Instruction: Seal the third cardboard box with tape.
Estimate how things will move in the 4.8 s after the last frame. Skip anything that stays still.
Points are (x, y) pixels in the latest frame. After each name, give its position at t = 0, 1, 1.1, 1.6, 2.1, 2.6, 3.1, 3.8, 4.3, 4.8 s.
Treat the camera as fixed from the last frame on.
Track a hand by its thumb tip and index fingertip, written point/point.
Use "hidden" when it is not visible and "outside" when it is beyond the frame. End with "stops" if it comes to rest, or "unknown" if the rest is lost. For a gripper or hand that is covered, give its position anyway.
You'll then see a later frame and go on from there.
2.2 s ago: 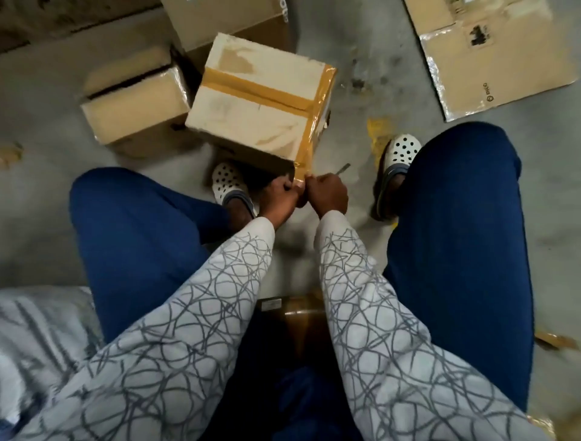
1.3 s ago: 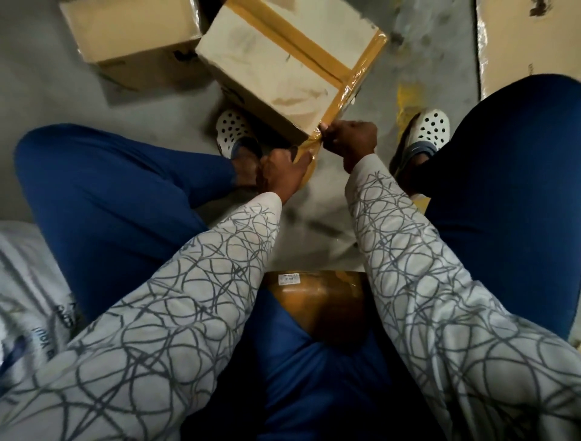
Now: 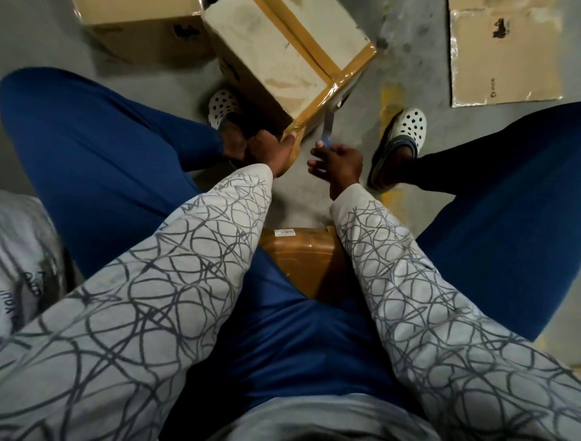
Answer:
brown tape roll: (289, 150) (272, 149) (267, 150) (260, 153) (254, 165) (248, 167) (235, 162) (300, 168) (309, 192) (310, 183)
blue-handled knife: (327, 133) (289, 121) (293, 120) (303, 172) (289, 140) (267, 140) (295, 132) (351, 128) (339, 158) (348, 143)
left hand: (292, 134)/(276, 143) (283, 141)/(269, 141) (274, 142)/(267, 140) (257, 146)/(248, 147) (250, 158)/(231, 151) (242, 168)/(226, 161) (221, 165)/(230, 162) (287, 174)/(294, 168) (295, 193)/(299, 194) (301, 182)/(302, 176)
right hand: (320, 145)/(321, 149) (303, 135)/(297, 130) (303, 133)/(302, 134) (311, 185)/(314, 179) (290, 141)/(290, 154) (275, 148)/(279, 147) (265, 143)/(288, 141) (317, 164)/(337, 149) (321, 178)/(330, 166) (319, 178)/(334, 160)

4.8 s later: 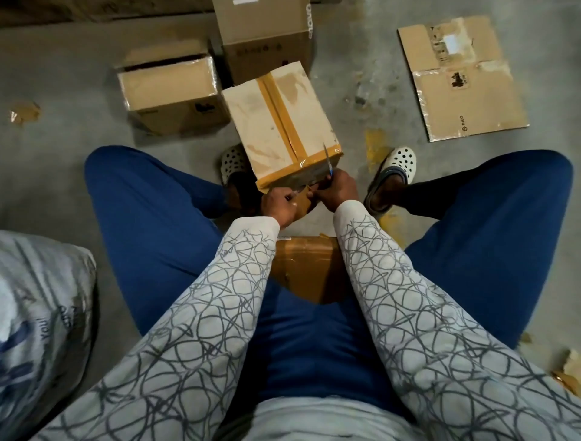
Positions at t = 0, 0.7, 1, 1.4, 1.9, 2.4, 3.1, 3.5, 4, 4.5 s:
cardboard box with brown tape: (282, 127) (282, 127) (282, 127) (282, 127) (282, 127) (282, 127) (288, 130) (282, 150) (299, 128) (318, 132)
brown tape roll: (302, 202) (321, 188) (307, 204) (311, 201) (306, 202) (304, 194) (282, 190) (302, 220) (320, 185) (297, 187)
blue-handled knife: (330, 166) (342, 170) (341, 178) (334, 178) (332, 179) (336, 176) (310, 180) (314, 192) (338, 178) (316, 170)
left hand: (294, 201)/(295, 197) (275, 187)/(277, 187) (262, 185)/(255, 171) (254, 181)/(250, 184) (269, 183)/(259, 177) (284, 157)/(289, 153) (268, 110)/(234, 93) (267, 141)/(218, 136) (278, 131)/(249, 146) (289, 176)/(291, 159)
right hand: (308, 196)/(320, 182) (325, 186)/(335, 182) (320, 196)/(332, 191) (319, 197)/(328, 191) (316, 197)/(323, 192) (316, 191)/(327, 187) (293, 193)/(303, 190) (301, 204)/(308, 207) (315, 178)/(319, 187) (300, 184)/(306, 184)

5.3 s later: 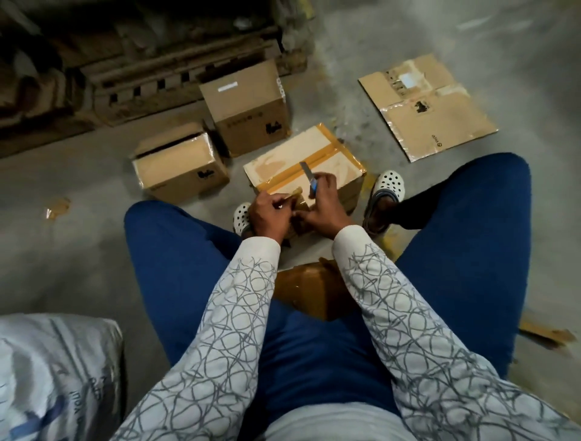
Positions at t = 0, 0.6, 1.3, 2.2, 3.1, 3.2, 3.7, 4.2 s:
brown tape roll: (298, 207) (269, 202) (261, 195) (262, 202) (291, 236) (294, 237) (294, 239) (297, 241)
blue-handled knife: (310, 179) (297, 189) (277, 187) (282, 193) (300, 219) (303, 221) (300, 222) (303, 217)
left hand: (291, 197)/(285, 195) (259, 179)/(256, 182) (243, 163)/(240, 162) (252, 165)/(255, 169) (253, 162)/(241, 169) (253, 161)/(241, 169) (257, 162)/(247, 163) (277, 213)/(271, 210)
right hand: (294, 214)/(309, 191) (269, 208)/(290, 205) (259, 202)/(273, 198) (265, 206)/(278, 204) (284, 232)/(300, 232) (287, 234)/(303, 234) stops

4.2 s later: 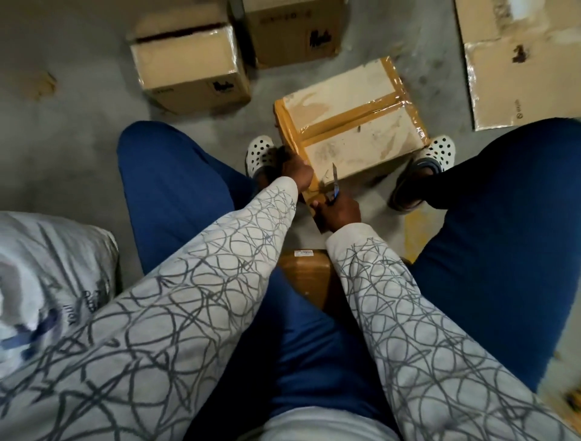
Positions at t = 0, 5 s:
brown tape roll: (320, 212) (340, 223)
blue-handled knife: (336, 185) (361, 176)
left hand: (304, 167)/(297, 160) (335, 212)/(336, 220)
right hand: (314, 201)/(328, 200) (360, 174)/(362, 189)

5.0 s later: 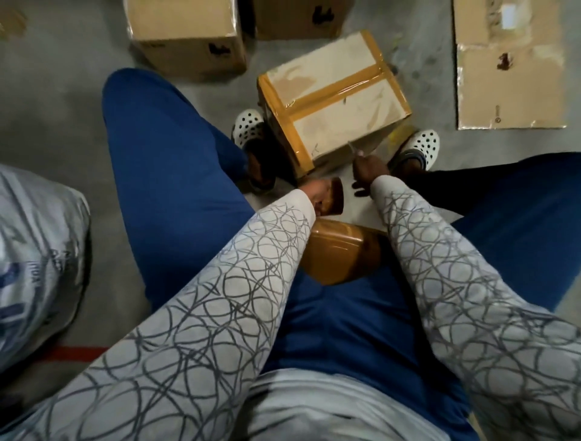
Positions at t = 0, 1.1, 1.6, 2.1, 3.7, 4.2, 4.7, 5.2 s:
cardboard box with brown tape: (332, 102) (332, 102) (332, 102) (332, 102) (343, 116) (326, 95) (314, 79) (320, 77)
brown tape roll: (330, 196) (341, 175) (346, 194) (340, 212) stops
blue-handled knife: (355, 153) (379, 153) (376, 167) hidden hidden hidden (387, 82) (367, 43)
left hand: (326, 186)/(327, 193) (308, 164)/(296, 169) (310, 167)/(308, 168) (303, 162)/(295, 164) (257, 101)/(276, 115) unknown
right hand: (354, 150)/(354, 166) (347, 162)/(354, 164) (359, 177)/(364, 185) (385, 161)/(392, 166) (431, 114)/(409, 130) unknown

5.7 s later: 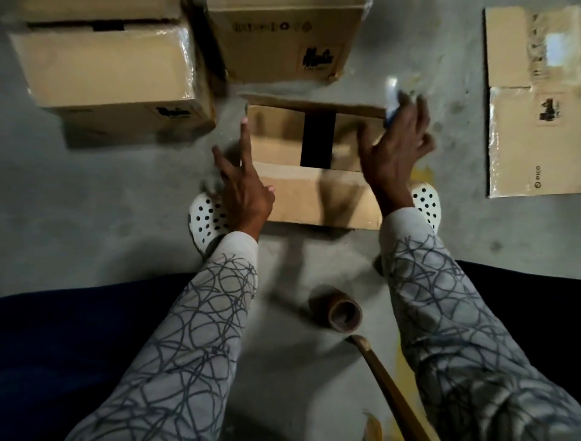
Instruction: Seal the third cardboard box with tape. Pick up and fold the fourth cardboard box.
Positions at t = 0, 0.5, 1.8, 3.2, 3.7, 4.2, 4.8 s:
cardboard box with brown tape: (313, 164) (313, 162) (285, 114) stops
blue-handled knife: (391, 102) (392, 167) outside hidden (521, 201) (530, 198) hidden
flattened cardboard box: (537, 105) (537, 105) (537, 105) (537, 105) (537, 119) (551, 102) (447, 114)
left hand: (271, 192)/(243, 125) (266, 182)/(254, 141) outside (441, 98)/(433, 75) (452, 164)/(450, 165) (436, 154)/(438, 154) outside
right hand: (369, 124)/(399, 105) (355, 172)/(378, 174) outside unknown

